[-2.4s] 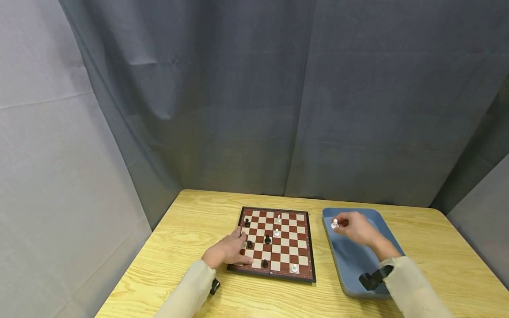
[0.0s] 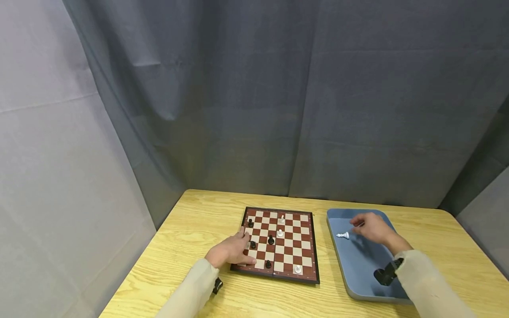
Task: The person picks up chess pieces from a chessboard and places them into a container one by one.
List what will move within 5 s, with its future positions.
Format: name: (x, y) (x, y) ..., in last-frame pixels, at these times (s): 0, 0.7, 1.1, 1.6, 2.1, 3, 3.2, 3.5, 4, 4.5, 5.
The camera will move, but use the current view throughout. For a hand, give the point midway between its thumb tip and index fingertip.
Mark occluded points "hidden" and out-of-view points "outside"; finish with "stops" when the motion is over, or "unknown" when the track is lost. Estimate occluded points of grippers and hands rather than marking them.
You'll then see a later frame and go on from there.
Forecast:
small white chess piece: (297, 269) (297, 269) (297, 269) (297, 269) (297, 269) (297, 269) (297, 269) (297, 269) (297, 269) (298, 266) (303, 258)
right hand: (355, 225) (339, 226) (324, 235) (314, 248) (308, 258) (303, 266) (303, 267) (302, 267) (300, 267) (302, 265) (306, 257)

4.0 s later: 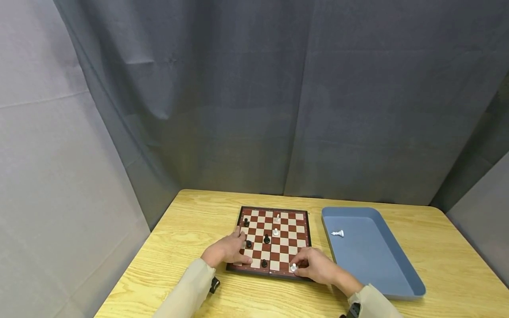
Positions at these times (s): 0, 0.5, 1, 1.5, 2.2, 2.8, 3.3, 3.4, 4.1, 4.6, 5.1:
small white chess piece: (293, 268) (294, 265) (299, 257) (305, 243) (320, 229) (331, 223) (339, 223) (340, 223) (346, 228) (337, 241) (337, 241)
right hand: (296, 266) (298, 263) (302, 255) (308, 243) (322, 229) (334, 224) (341, 224) (342, 224) (350, 229) (350, 231) (343, 227)

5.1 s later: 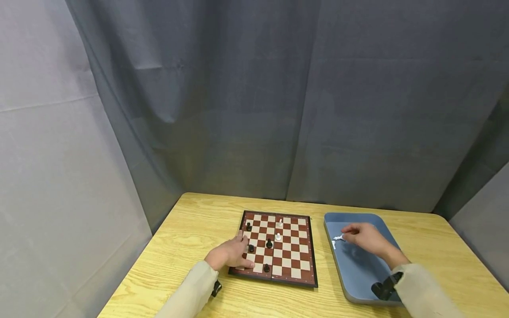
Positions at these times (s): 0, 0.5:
right hand: (346, 232) (323, 230)

